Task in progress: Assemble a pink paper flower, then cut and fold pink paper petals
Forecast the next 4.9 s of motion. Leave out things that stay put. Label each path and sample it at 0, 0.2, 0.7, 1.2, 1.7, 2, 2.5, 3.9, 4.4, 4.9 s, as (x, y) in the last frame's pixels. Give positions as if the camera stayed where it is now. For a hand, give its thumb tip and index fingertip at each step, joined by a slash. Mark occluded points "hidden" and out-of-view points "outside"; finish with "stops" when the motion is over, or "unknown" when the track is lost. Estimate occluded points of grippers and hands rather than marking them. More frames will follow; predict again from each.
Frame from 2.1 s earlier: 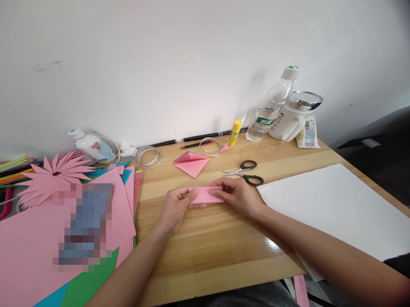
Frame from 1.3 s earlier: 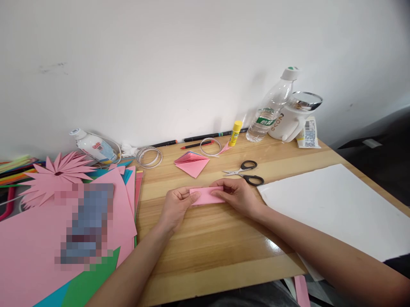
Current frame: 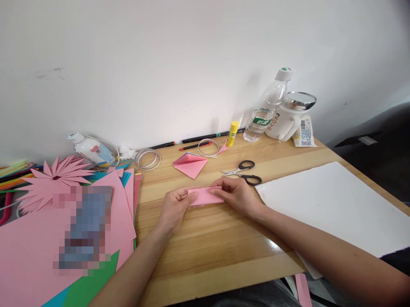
left hand: (201, 194)/(203, 189) (201, 194)/(203, 189) (198, 191)/(203, 189) (202, 196)/(204, 193) (201, 195)/(204, 192) (203, 197)/(203, 190) (200, 195)/(203, 191) (203, 197)/(206, 194) (203, 196)/(206, 196) (211, 207)/(202, 191)
right hand: (212, 190)/(212, 193) (212, 189)/(212, 193) (212, 188)/(214, 193) (213, 188)/(215, 193) (213, 188)/(216, 195) (212, 189)/(216, 197) (211, 190)/(210, 191) (211, 205)/(210, 187) stops

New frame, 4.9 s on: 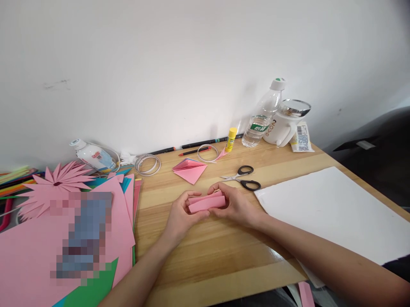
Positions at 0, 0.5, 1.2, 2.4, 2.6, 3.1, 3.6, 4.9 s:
left hand: (211, 213)/(202, 197) (208, 211)/(202, 202) (203, 210)/(201, 199) (209, 211)/(206, 205) (207, 211)/(205, 204) (204, 209)/(203, 202) (199, 203)/(195, 199) (183, 194)/(179, 190)
right hand: (212, 211)/(211, 198) (215, 211)/(210, 196) (213, 198)/(214, 187) (212, 210)/(204, 203) (210, 211)/(204, 202) (211, 210)/(203, 201) (212, 207)/(205, 197) unknown

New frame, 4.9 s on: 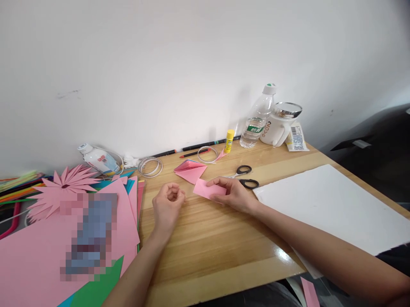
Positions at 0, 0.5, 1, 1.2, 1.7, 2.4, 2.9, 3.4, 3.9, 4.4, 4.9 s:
small pink paper square: hidden (204, 197) (203, 196) (203, 195) (207, 200) (208, 198) (209, 207) (212, 209) (213, 210) stops
left hand: (185, 193)/(181, 190) (204, 197)/(203, 194) (206, 201)/(205, 192) (206, 200)/(207, 192) (207, 203)/(206, 194) (200, 201)/(209, 193) (206, 201)/(208, 195) (210, 204)/(210, 207) stops

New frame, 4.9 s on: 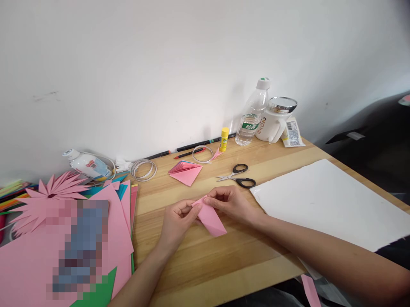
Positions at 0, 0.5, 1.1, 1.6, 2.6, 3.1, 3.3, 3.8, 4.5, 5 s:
small pink paper square: (209, 217) (210, 218) (213, 220) (211, 212) (205, 207) (204, 207) (204, 207) (205, 212) stops
left hand: (204, 207)/(206, 209) (203, 207)/(205, 210) (204, 210)/(206, 214) (201, 207)/(202, 215) (197, 204)/(198, 206) (197, 204)/(196, 205) (197, 204)/(196, 205) (204, 209)/(205, 200) (202, 209)/(203, 203) (204, 209)/(204, 203)

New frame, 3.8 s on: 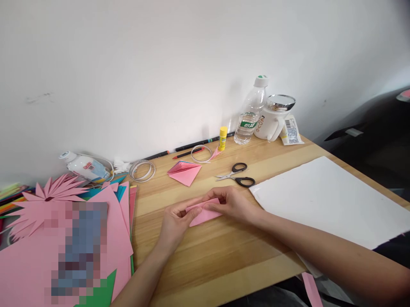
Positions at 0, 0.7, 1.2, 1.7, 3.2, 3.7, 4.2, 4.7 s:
left hand: (203, 209)/(204, 201) (201, 209)/(202, 203) (203, 210)/(203, 204) (203, 210)/(204, 208) (200, 206)/(199, 203) (199, 206)/(198, 203) (197, 205)/(195, 202) (202, 208)/(202, 206)
right hand: (205, 207)/(205, 208) (205, 205)/(205, 207) (204, 203)/(205, 208) (204, 206)/(206, 209) (206, 217)/(206, 207) (207, 215)/(206, 205) (208, 210)/(210, 203) (204, 217)/(201, 205)

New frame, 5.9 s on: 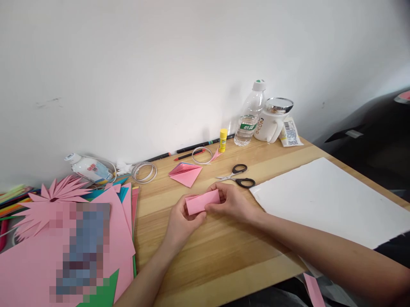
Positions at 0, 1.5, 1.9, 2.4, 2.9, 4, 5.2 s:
left hand: (207, 212)/(199, 197) (196, 209)/(191, 201) (186, 199)/(182, 191) (196, 201)/(198, 199) (200, 204)/(202, 208) (199, 204)/(192, 187) (200, 203)/(200, 194)
right hand: (208, 210)/(209, 200) (207, 210)/(210, 198) (209, 205)/(212, 195) (209, 210)/(209, 201) (207, 207)/(210, 202) (205, 202)/(200, 196) (209, 202)/(202, 195)

